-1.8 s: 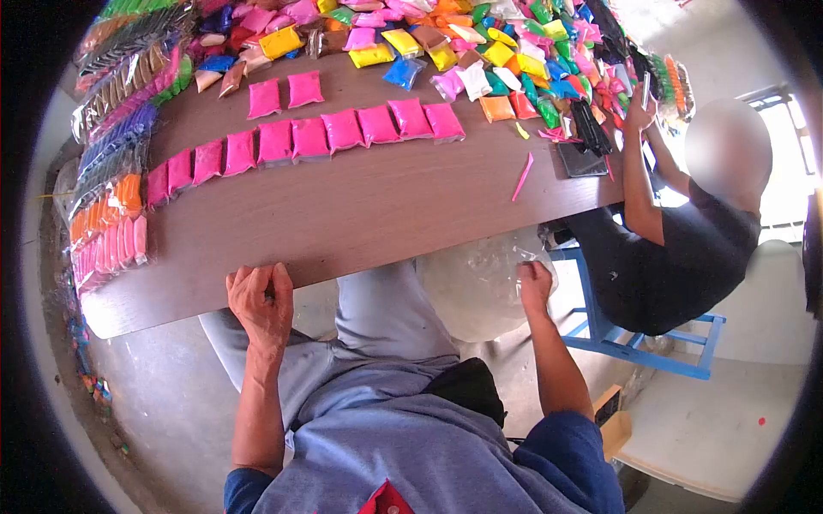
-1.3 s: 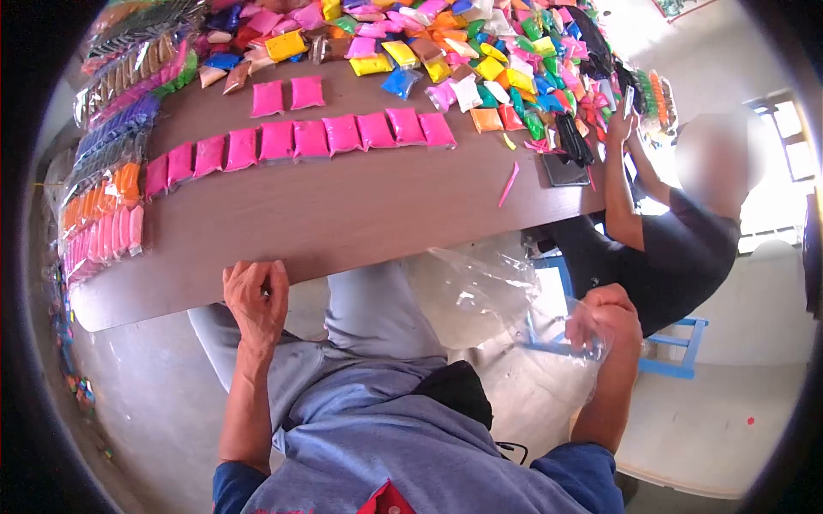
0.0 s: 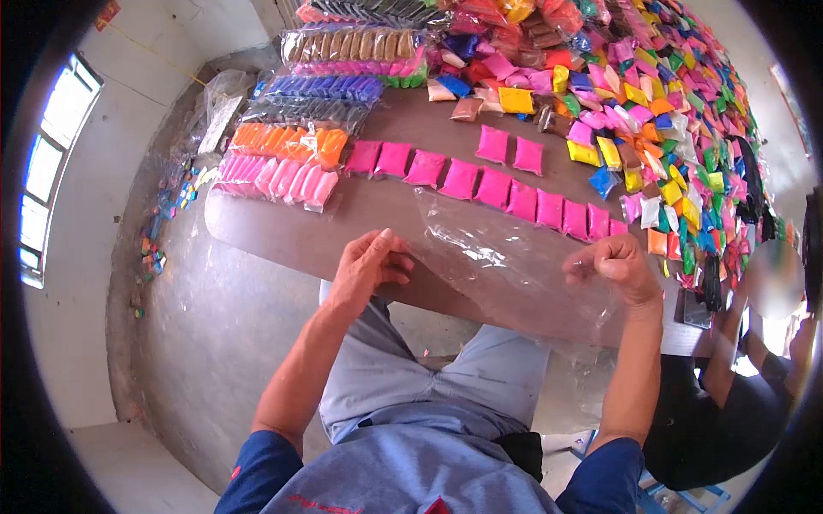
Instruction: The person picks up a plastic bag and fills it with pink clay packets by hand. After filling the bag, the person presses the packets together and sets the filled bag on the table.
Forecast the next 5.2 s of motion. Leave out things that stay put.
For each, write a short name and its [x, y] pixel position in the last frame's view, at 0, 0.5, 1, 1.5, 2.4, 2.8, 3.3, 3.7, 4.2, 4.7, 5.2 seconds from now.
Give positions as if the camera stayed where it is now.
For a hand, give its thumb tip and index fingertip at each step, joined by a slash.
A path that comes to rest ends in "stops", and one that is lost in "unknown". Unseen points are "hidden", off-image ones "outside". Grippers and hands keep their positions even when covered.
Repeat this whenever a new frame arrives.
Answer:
clear plastic bag: [508, 263] [471, 279] [474, 314] [507, 326] [477, 251] [480, 249] [482, 266] [482, 268] [481, 246] [466, 220] [498, 270]
left hand: [383, 228]/[398, 248] [365, 223]/[394, 238] [365, 241]/[384, 262] [466, 298]/[468, 311] [417, 267]/[428, 288] [375, 249]/[392, 264] [370, 238]/[390, 243] [390, 255]/[397, 245] [396, 256]/[401, 256] [401, 267]/[407, 270] [411, 262]/[415, 258]
right hand: [601, 265]/[600, 274] [581, 269]/[580, 279] [552, 260]/[542, 258] [500, 238]/[493, 242] [538, 303]/[521, 297] [565, 274]/[561, 266] [542, 252]/[544, 253] [535, 253]/[533, 255] [569, 210]/[573, 190] [450, 299]/[447, 266] [417, 325]/[411, 283]

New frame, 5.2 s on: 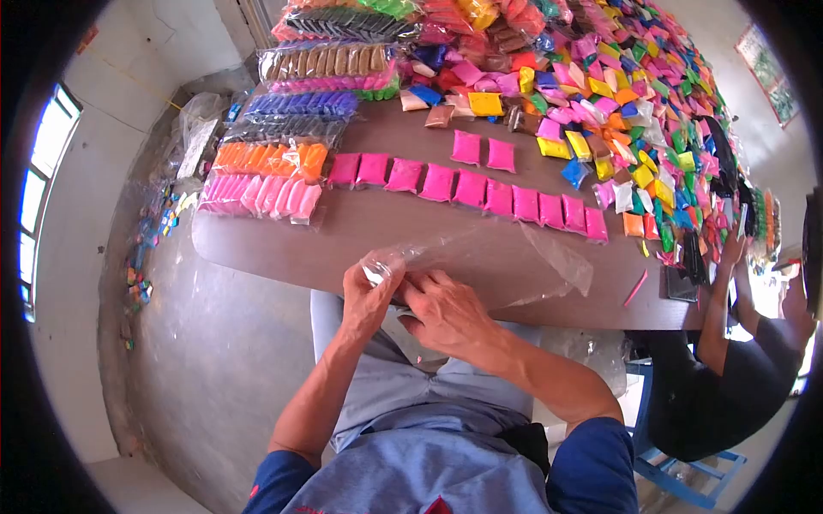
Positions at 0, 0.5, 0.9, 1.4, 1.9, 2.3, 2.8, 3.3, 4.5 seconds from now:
clear plastic bag: [482, 263] [477, 288] [495, 299] [498, 288] [488, 304] [486, 297] [479, 297] [484, 293] [489, 278]
pink clay packet: [595, 224] [595, 224] [595, 224] [595, 224] [595, 224] [592, 220] [580, 207] [584, 196] [446, 276]
pink clay packet: [574, 213] [574, 213] [574, 213] [574, 213] [574, 213] [574, 213] [574, 213] [577, 198] [431, 278]
left hand: [399, 263]/[402, 260] [391, 262]/[392, 275] [411, 263]/[410, 268] [415, 265]/[414, 269] [416, 268]/[417, 272] [415, 267]/[413, 272] [413, 269]/[413, 272] [415, 265]/[413, 271] [408, 256]/[415, 272]
right hand: [410, 323]/[401, 283] [516, 315]/[535, 284] [472, 330]/[470, 307] [419, 324]/[413, 285] [610, 250]/[612, 220] [595, 238]/[593, 209] [579, 232]/[574, 195] [585, 209]/[586, 181] [432, 282]/[450, 257]

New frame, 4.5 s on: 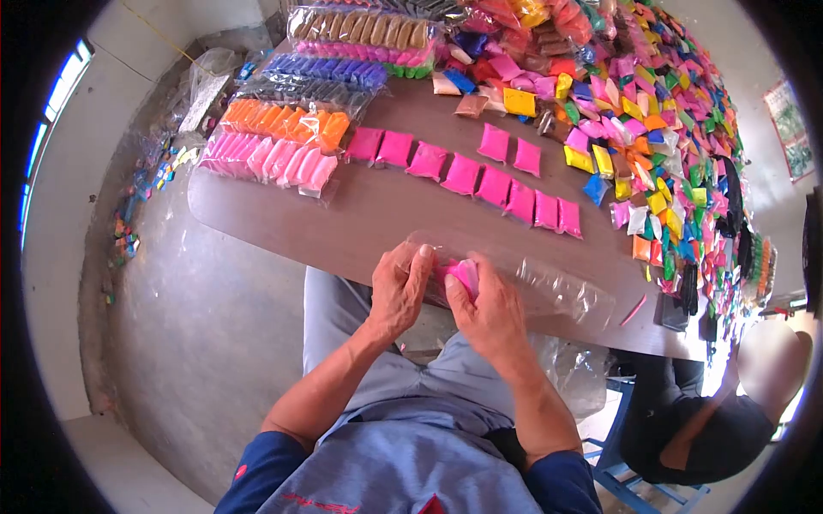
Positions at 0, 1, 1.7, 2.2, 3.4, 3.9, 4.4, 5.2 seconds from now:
pink clay packet: [465, 275] [442, 277] [430, 274] [428, 281] stops
pink clay packet: [453, 276] [429, 277] [421, 266] [414, 270] stops
pink clay packet: [568, 217] [568, 217] [568, 217] [568, 217] [562, 214] [565, 206] [575, 189] [577, 199]
pink clay packet: [547, 211] [547, 211] [547, 211] [547, 211] [547, 211] [553, 209] [558, 196] [565, 209]
left hand: [427, 248]/[429, 265] [421, 248]/[429, 260] [441, 263]/[433, 257] [435, 262]/[429, 259] stops
right hand: [451, 280]/[470, 255] [438, 298]/[443, 260] [443, 282]/[438, 271] [520, 377]/[505, 352] [543, 231]/[556, 190] [561, 226]/[567, 192] [566, 198]/[572, 184] [563, 206]/[578, 198]

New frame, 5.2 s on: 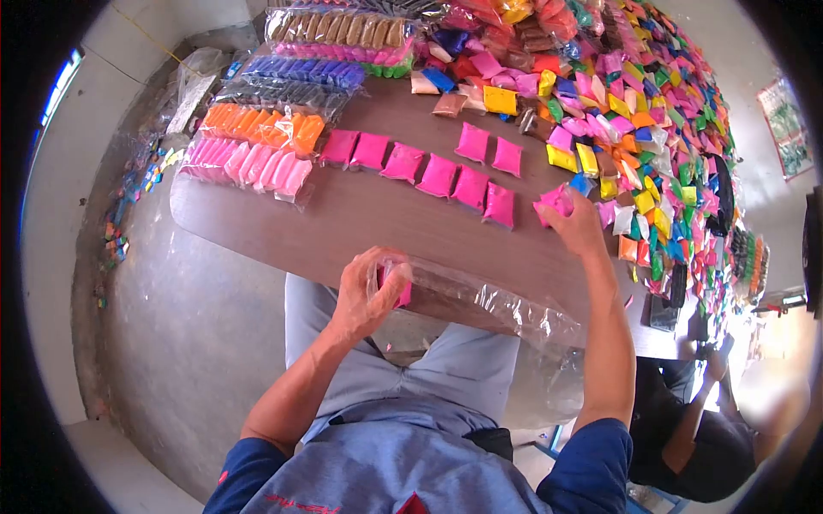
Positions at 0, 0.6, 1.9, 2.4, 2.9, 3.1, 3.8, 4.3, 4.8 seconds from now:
pink clay packet: [559, 199] [484, 362] [432, 292] stops
pink clay packet: [547, 209] [478, 386] [415, 286] [415, 290] stops
pink clay packet: [499, 206] [499, 206] [499, 206] [499, 206] [499, 206] [499, 206] [475, 184] [521, 194] [499, 343]
pink clay packet: [469, 188] [469, 188] [469, 188] [469, 188] [469, 188] [469, 188] [469, 188] [509, 195] [476, 338]
right hand: [544, 207]/[561, 198] [475, 388]/[490, 349] [410, 310]/[437, 274] [420, 324]/[453, 279] [547, 297]/[554, 276] [513, 223]/[516, 199] [473, 207]/[478, 175] [514, 209]/[523, 182] [471, 354]/[495, 329]

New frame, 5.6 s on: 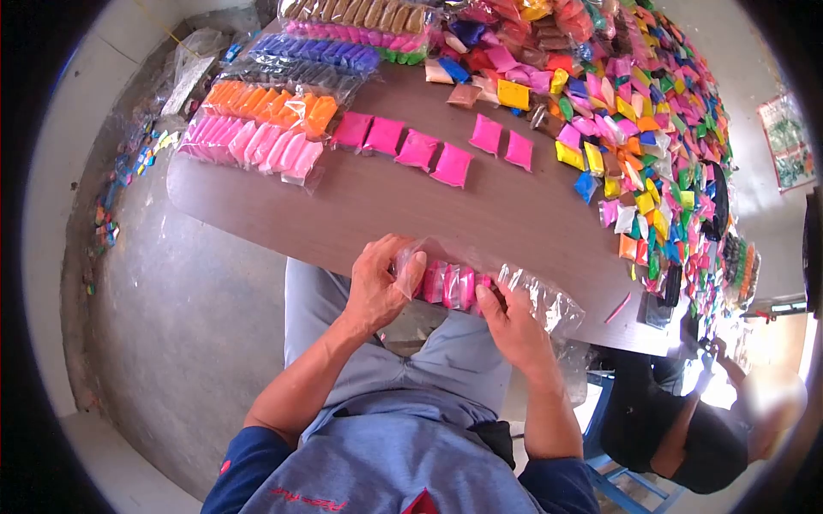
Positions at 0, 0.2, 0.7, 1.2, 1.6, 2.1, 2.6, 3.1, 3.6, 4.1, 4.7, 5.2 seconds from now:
pink clay packet: [519, 150] [519, 150] [519, 150] [516, 143] [490, 130] [532, 167] [637, 351] [533, 300] [513, 286] stops
pink clay packet: [486, 134] [486, 134] [486, 134] [486, 134] [486, 134] [525, 170] [620, 355] [516, 294] [499, 286] stops
right hand: [483, 289]/[486, 287] [484, 290]/[488, 288] [545, 192]/[547, 175] [517, 160]/[522, 141] [489, 150]/[490, 119] [530, 182]/[538, 158] [635, 351]/[619, 316] [511, 307]/[541, 286] [516, 291]/[518, 283] [521, 290]/[521, 281] [503, 288]/[509, 269] [532, 326]/[535, 305]

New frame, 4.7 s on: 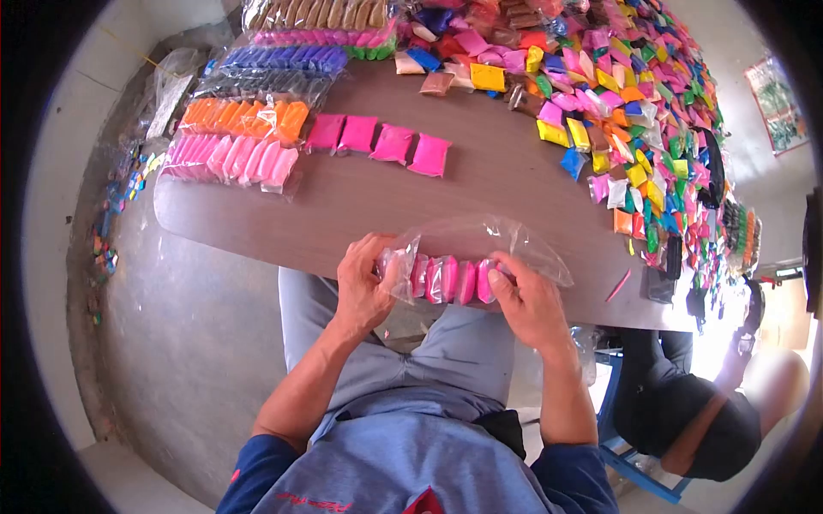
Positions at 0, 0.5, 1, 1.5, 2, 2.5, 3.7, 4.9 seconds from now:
clear plastic bag: [469, 263] [478, 269] [477, 279] [469, 275] [470, 281] [475, 274] [473, 264] [478, 269]
pink clay packet: [430, 155] [430, 155] [430, 155] [416, 119] [404, 139] [559, 366] [525, 270] [533, 277]
pink clay packet: [392, 144] [392, 144] [392, 144] [392, 144] [394, 147] [540, 381] [512, 266] [517, 275]
right hand: [490, 276]/[497, 255] [521, 313]/[523, 291] [445, 174]/[451, 148] [412, 139]/[427, 121] [400, 158]/[405, 127] [549, 398]/[561, 350] [531, 272]/[532, 261] [551, 280]/[546, 255]

